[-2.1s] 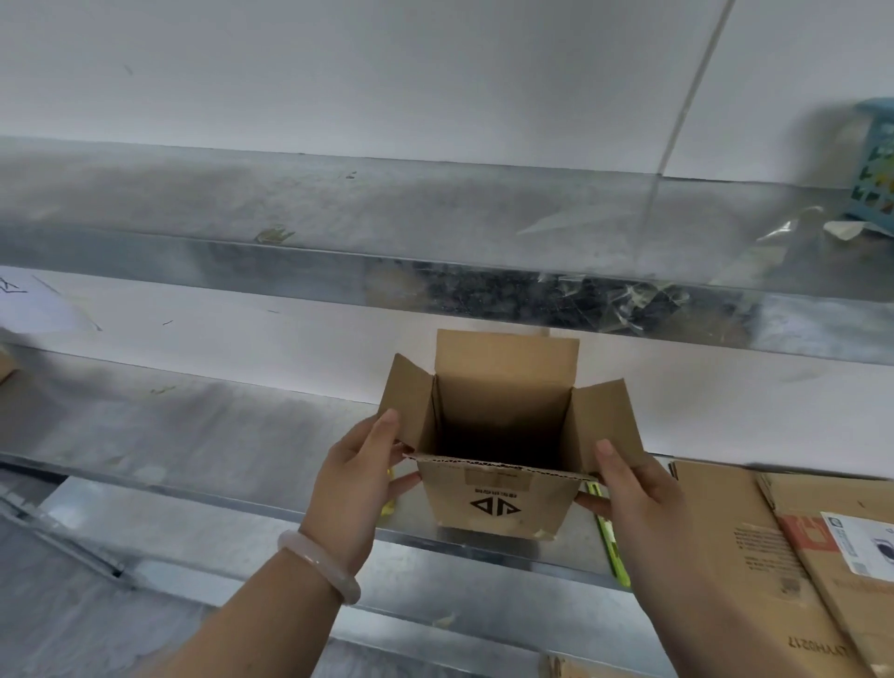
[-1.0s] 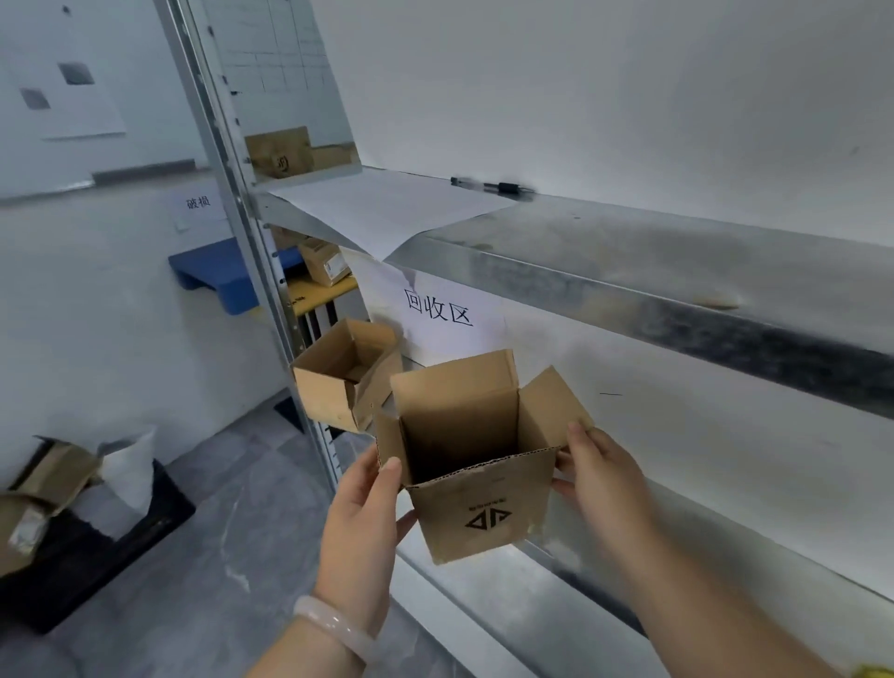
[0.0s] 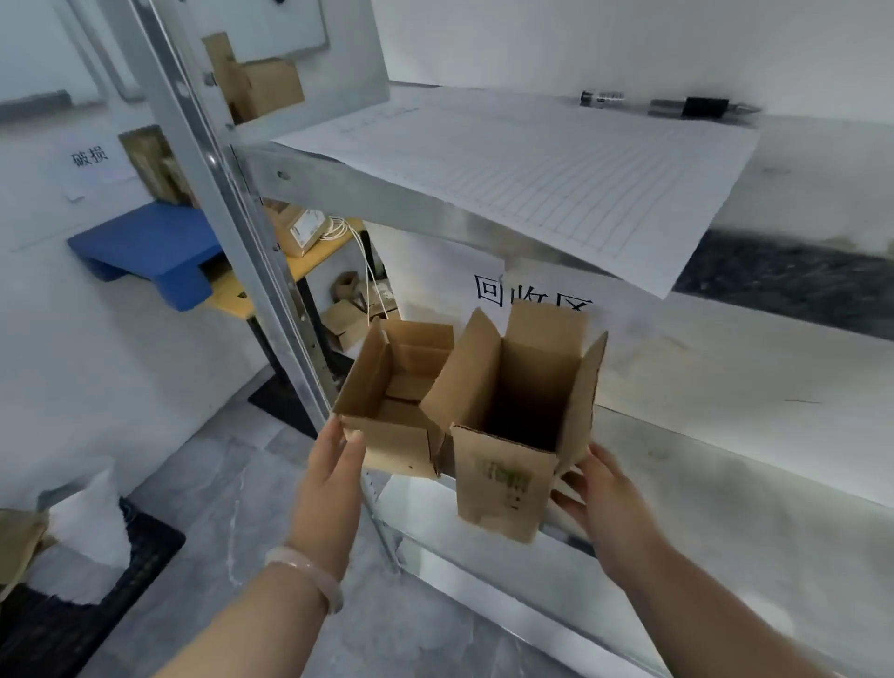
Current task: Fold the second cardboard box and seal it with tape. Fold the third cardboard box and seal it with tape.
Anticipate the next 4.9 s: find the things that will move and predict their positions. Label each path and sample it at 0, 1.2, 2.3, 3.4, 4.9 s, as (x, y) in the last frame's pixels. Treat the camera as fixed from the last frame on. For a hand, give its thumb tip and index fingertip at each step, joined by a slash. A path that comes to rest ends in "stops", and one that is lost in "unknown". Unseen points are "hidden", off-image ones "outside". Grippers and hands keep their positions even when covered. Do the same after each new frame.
left hand: (355, 427)/(343, 404) outside unknown
right hand: (576, 449)/(557, 443) outside unknown

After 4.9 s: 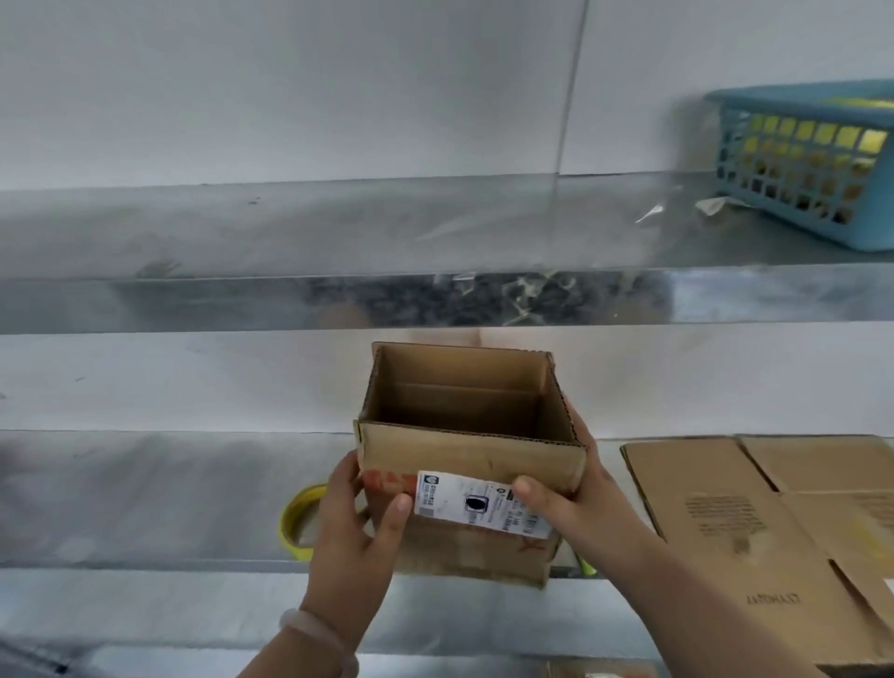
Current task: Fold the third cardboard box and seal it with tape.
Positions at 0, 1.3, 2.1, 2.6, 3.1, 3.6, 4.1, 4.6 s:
cardboard box with white label and red print: (468, 468) (448, 480) (453, 476) (415, 475) (449, 501) stops
left hand: (410, 493)/(375, 448) (385, 457)/(400, 420) (397, 447)/(405, 416) (357, 435)/(366, 408) (402, 469)/(411, 439) (414, 474)/(421, 445) (424, 475)/(427, 439) (340, 533)/(331, 480)
right hand: (511, 492)/(549, 393) (507, 464)/(511, 410) (508, 453)/(499, 416) (455, 492)/(462, 410) (493, 507)/(509, 431) (477, 496)/(486, 434) (483, 499)/(493, 433) (485, 495)/(491, 441)

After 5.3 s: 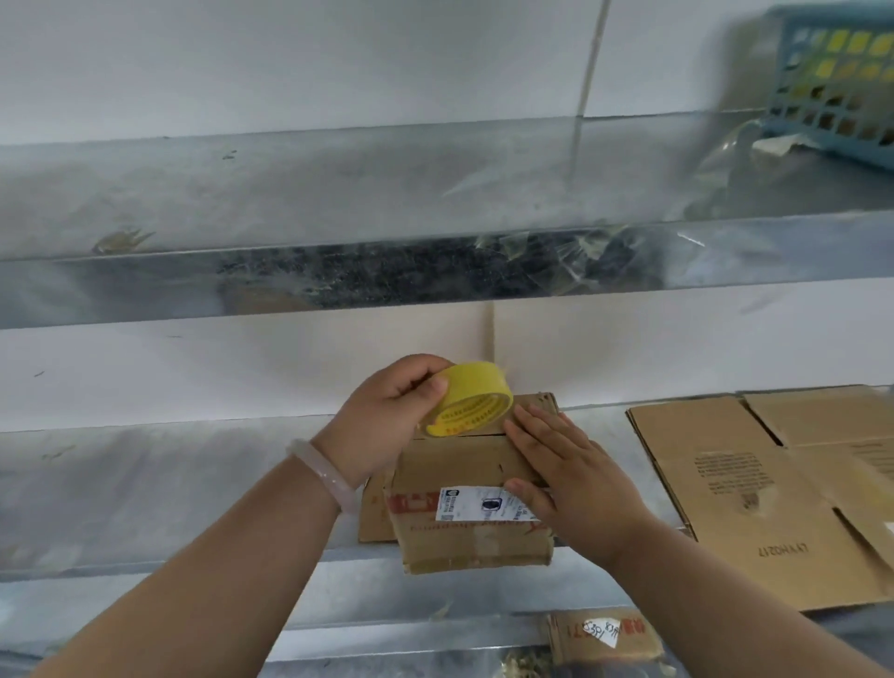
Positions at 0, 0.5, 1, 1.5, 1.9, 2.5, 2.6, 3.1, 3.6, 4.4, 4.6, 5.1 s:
yellow tape roll: (468, 398) (501, 408) (505, 408) (511, 409) (520, 402) (508, 401) (506, 401) (458, 405) (449, 411) (451, 420) (446, 422) (436, 430)
left hand: (443, 377)/(466, 380) (489, 378)/(507, 383) (497, 375)/(511, 381) (509, 378)/(517, 385) (497, 392)/(504, 398) (494, 387)/(499, 384) (491, 386)/(494, 385) (477, 384)/(474, 375) (465, 389)/(469, 392) (433, 390)/(458, 391) (432, 387)/(453, 389) (440, 392)/(453, 397)
right hand: (508, 475)/(508, 420) (537, 385)/(528, 418) (555, 360)/(550, 376) (556, 352)/(553, 361) (551, 377)/(553, 374) (563, 392)/(560, 396) (560, 392)/(557, 396) (541, 392)/(541, 397) (550, 397)/(551, 401) (556, 403)/(552, 410) (549, 406)/(546, 415) (543, 413)/(541, 421)

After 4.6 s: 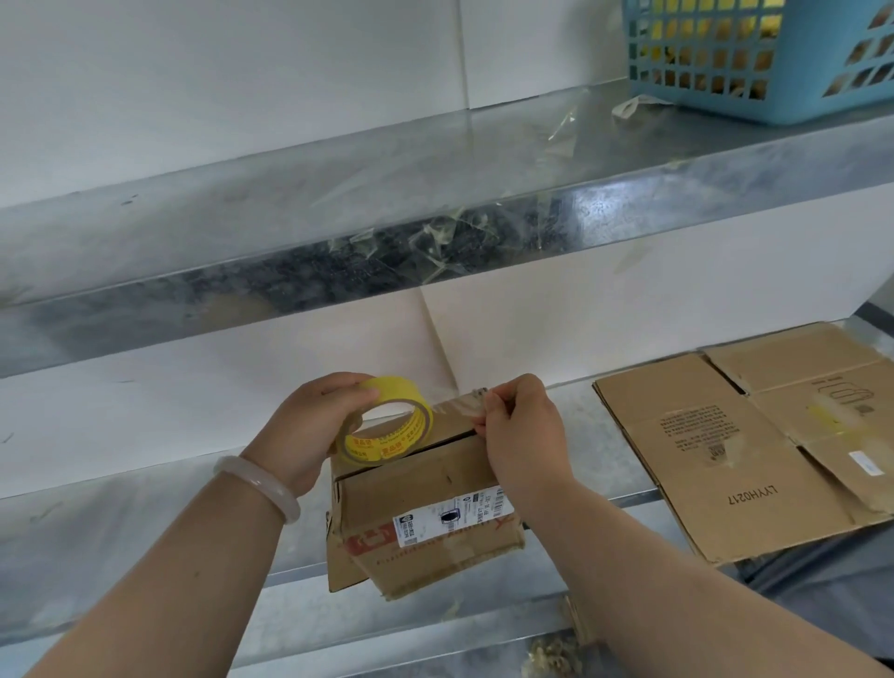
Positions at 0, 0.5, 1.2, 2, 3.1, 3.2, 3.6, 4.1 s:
yellow tape roll: (384, 421) (378, 428) (390, 425) (417, 430) (424, 430) (424, 429) (424, 427) (404, 425)
left hand: (374, 389)/(393, 388) (381, 393)/(393, 396) (391, 385)/(404, 387) (436, 401)/(430, 417) (441, 406)/(429, 417) (441, 407)/(430, 419) (442, 406)/(420, 423) (431, 408)/(424, 404)
right hand: (496, 390)/(493, 399) (492, 398)/(488, 406) (498, 397)/(494, 400) (543, 394)/(541, 394) (515, 443)/(506, 427) (524, 427)/(508, 400) (455, 496)/(451, 390) (450, 484)/(449, 395)

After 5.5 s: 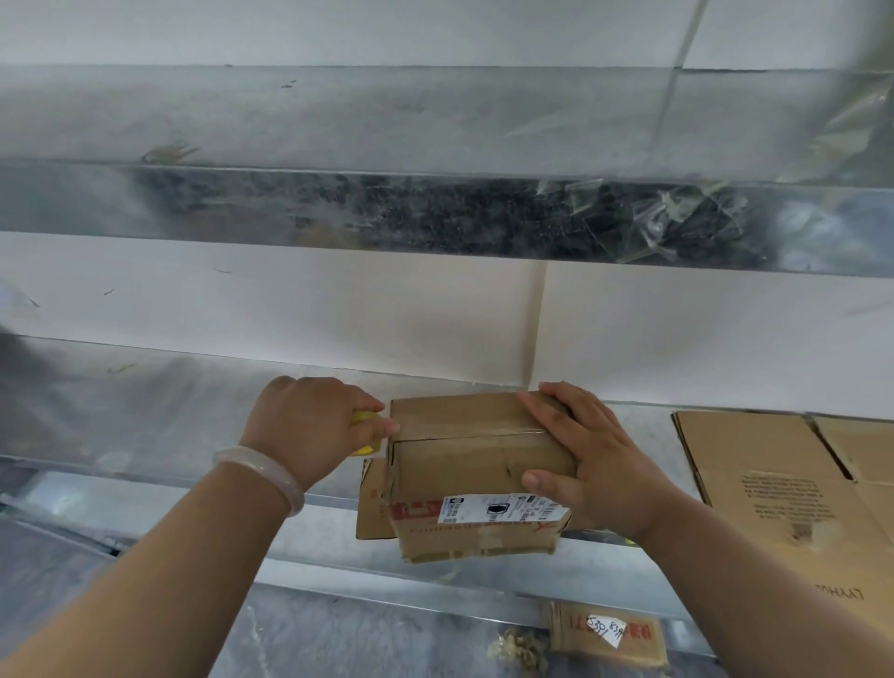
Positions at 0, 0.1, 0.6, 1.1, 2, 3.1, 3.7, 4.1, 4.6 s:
yellow tape roll: (363, 432) (361, 440) (365, 445) (360, 444) (342, 484) (348, 503) (285, 472) (273, 443) (287, 479)
left hand: (401, 417)/(383, 402) (399, 419)/(383, 410) (399, 420)/(385, 431) (388, 430)/(390, 415) (345, 456)/(352, 434) (375, 461)/(381, 440) (336, 433)/(351, 415) (340, 412)/(353, 401) (346, 450)/(358, 434)
right hand: (523, 472)/(520, 391) (522, 473)/(519, 391) (515, 465)/(509, 393) (432, 484)/(439, 410) (435, 485)/(452, 418) (437, 491)/(438, 420) (434, 492)/(442, 424) stops

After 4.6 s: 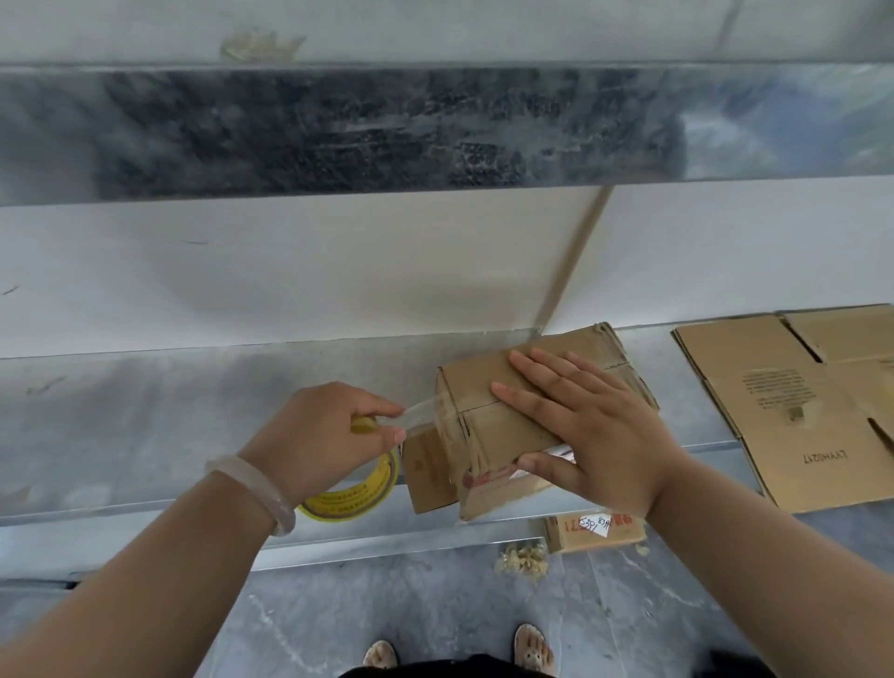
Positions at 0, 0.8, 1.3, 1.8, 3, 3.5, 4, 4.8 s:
yellow tape roll: (346, 472) (394, 472) (416, 466) (426, 462) (405, 467) (401, 465) (403, 445) (415, 441)
green utility knife: (663, 408) (663, 408) (663, 408) (663, 408) (467, 435) (432, 449) (433, 422) (552, 405)
left hand: (406, 427)/(409, 408) (423, 431)/(424, 396) (439, 436)/(440, 429) (436, 420)/(450, 428) (427, 423)/(434, 426) (424, 417)/(425, 420) (428, 407)/(428, 411) (436, 395)/(453, 391)
right hand: (516, 449)/(501, 379) (478, 440)/(466, 378) (483, 442)/(483, 364) (661, 402)/(666, 386) (481, 461)/(469, 417) (449, 481)/(441, 420) (469, 482)/(457, 399) (554, 433)/(565, 389)

